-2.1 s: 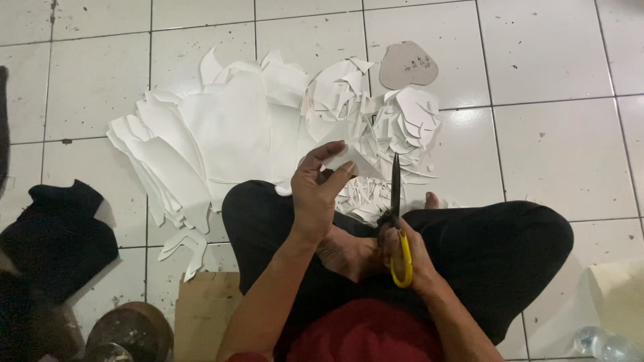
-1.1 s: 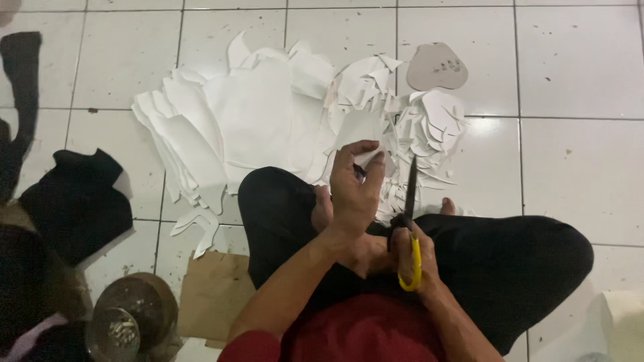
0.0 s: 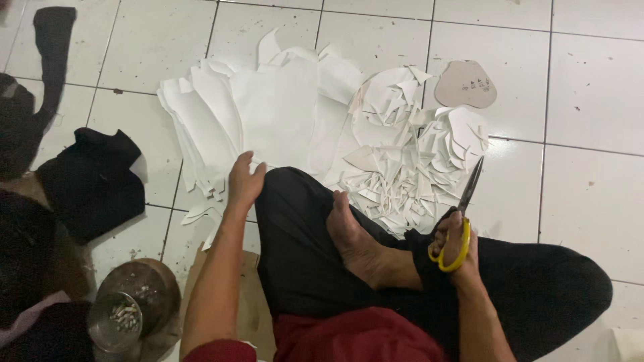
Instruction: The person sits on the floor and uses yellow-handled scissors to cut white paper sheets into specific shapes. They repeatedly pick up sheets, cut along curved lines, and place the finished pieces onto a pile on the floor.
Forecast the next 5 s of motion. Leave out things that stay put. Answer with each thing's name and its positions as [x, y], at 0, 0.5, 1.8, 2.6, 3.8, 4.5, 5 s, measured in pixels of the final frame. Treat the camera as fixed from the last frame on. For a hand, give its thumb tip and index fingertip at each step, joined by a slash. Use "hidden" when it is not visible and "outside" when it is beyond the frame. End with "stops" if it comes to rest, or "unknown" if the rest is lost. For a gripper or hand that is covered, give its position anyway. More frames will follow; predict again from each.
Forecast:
yellow-handled scissors: [458, 215] [465, 214] [456, 213] [414, 264] [417, 263] [414, 276] [404, 275]
large white paper sheet: [276, 116] [276, 111] [341, 235] [359, 142] [395, 207] [379, 216] [368, 206]
left hand: [265, 163]/[251, 152] [309, 151]/[297, 130] [280, 202]/[300, 209] [352, 189]/[349, 173] [361, 222]/[362, 190] [342, 221]/[348, 207] [343, 219]/[348, 213]
right hand: [461, 212]/[438, 228] [465, 211]/[442, 226] [450, 214]/[444, 223] [416, 288]/[390, 274] [412, 282]/[398, 258] [406, 285]/[408, 280] [409, 290]/[397, 307]

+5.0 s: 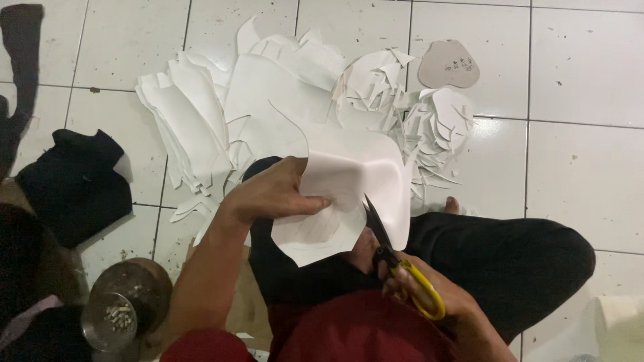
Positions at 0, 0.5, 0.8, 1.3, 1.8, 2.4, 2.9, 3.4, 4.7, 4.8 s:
yellow-handled scissors: [389, 253] [389, 251] [393, 244] [405, 227] [409, 243] [415, 255] [417, 258] [412, 252] [343, 262] [347, 257]
large white paper sheet: [347, 186] [363, 179] [378, 183] [400, 165] [391, 190] [359, 209] [359, 213] [362, 215] [361, 206] [356, 203]
rounded white paper cutout: hidden hidden hidden hidden hidden hidden hidden hidden [278, 264] [261, 267]
left hand: [325, 202]/[331, 195] [336, 202]/[346, 188] [346, 206]/[361, 196] [366, 188]/[374, 131] [356, 200]/[384, 156] [348, 213]/[388, 175] [352, 223]/[395, 183] [359, 225]/[401, 180] [289, 243]/[302, 200] [270, 248]/[279, 207]
right hand: [394, 268]/[384, 285] [392, 276]/[380, 243] [384, 256]/[386, 263] [392, 244]/[390, 251] [405, 257]/[385, 229] [408, 272]/[422, 283] [414, 279]/[430, 283] [404, 266]/[416, 276] [340, 283]/[353, 279] [343, 278]/[358, 275]

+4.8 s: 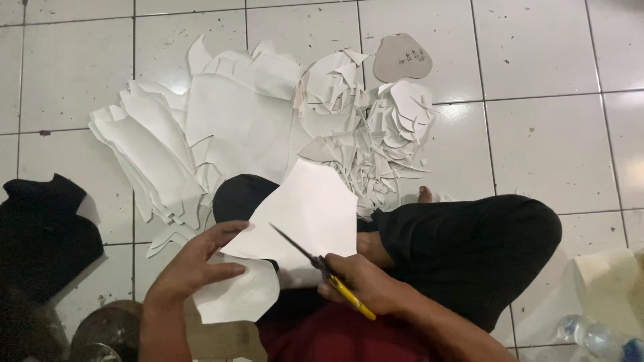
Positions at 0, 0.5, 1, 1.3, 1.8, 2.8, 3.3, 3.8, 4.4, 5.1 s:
yellow-handled scissors: [322, 266] [371, 222] [425, 189] [418, 191] [419, 198] [391, 226] [389, 224] [393, 219] [398, 219] [435, 194]
large white paper sheet: [307, 219] [319, 253] stops
rounded white paper cutout: [238, 292] [290, 204] [375, 199] [365, 201] [369, 213] [345, 182] [340, 185] [344, 199] [340, 203] [380, 191]
left hand: [244, 272]/[249, 227] [274, 203]/[252, 187] [361, 218]/[353, 189] [348, 214]/[360, 199] [353, 220]/[350, 200] [341, 199]/[339, 169] [338, 200]/[334, 169] [343, 213]/[349, 179] [336, 216]/[349, 184] [360, 221]/[336, 161]
right hand: [321, 288]/[336, 283] [368, 242]/[356, 250] [379, 209]/[394, 209] [384, 210]/[395, 215] [386, 219]/[394, 217] [385, 238]/[373, 239] [382, 241]/[374, 243] [387, 233]/[380, 238] [394, 229]/[391, 236] [401, 196]/[395, 206]

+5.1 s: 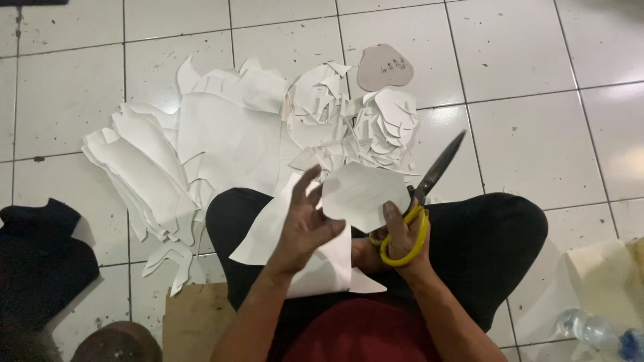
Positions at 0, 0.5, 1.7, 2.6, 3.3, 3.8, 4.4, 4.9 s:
yellow-handled scissors: [419, 196] [374, 221] [371, 227] [369, 231] [369, 231] [367, 226] [379, 222] [389, 231]
rounded white paper cutout: [364, 196] [312, 172] [309, 175] [321, 199] [322, 200] [333, 207] [332, 211] [321, 222]
left hand: [345, 227]/[320, 169] [330, 189]/[319, 169] [321, 196]/[314, 165] [325, 203]/[326, 180] [327, 202]/[325, 177] [338, 206]/[334, 181] [338, 215]/[340, 184] [326, 228]/[338, 197]
right hand: [386, 200]/[381, 210] [376, 238]/[355, 241] [365, 245]/[359, 246] [365, 247]/[356, 240] [364, 243]/[363, 253] [360, 241]/[352, 243] [376, 232]/[372, 240] [391, 245]/[393, 251]

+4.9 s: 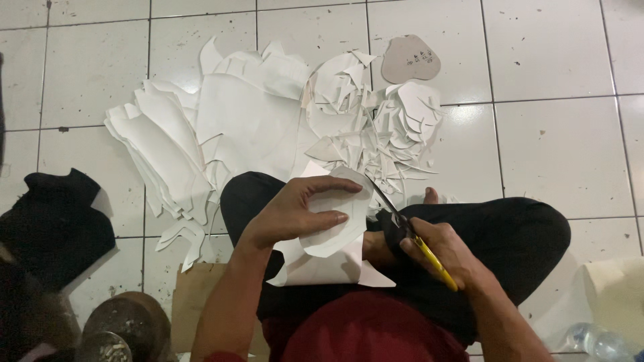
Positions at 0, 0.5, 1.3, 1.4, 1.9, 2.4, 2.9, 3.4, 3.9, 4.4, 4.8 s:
yellow-handled scissors: [406, 227] [403, 226] [480, 181] [490, 176] [482, 169] [480, 146] [458, 105] [429, 117] [427, 126] [436, 134] [445, 128]
rounded white paper cutout: [337, 212] [342, 219] [354, 196] [363, 192] [410, 143] [419, 107] [419, 107] hidden hidden hidden hidden
stack of white paper cutouts: [410, 115] [410, 115] [410, 115] [410, 115] [410, 115] [410, 115] [411, 109] [401, 129] [401, 138] [399, 100] [398, 109]
left hand: [345, 218]/[359, 188] [350, 225]/[371, 199] [361, 189]/[352, 165] [373, 185]/[368, 167] [408, 142]/[399, 119] [381, 132]/[369, 118] [389, 115]/[372, 108] [412, 111]/[384, 117] [413, 149]/[388, 148] [416, 117]/[396, 97] [413, 129]/[401, 98]
right hand: [407, 242]/[408, 248] [402, 244]/[399, 244] [465, 180]/[456, 199] [460, 177]/[462, 192] [451, 168]/[450, 182] [455, 151]/[458, 158] [438, 114]/[450, 120] [423, 135]/[430, 132] [418, 141]/[425, 141] [429, 149]/[438, 149] [483, 120]/[435, 113]

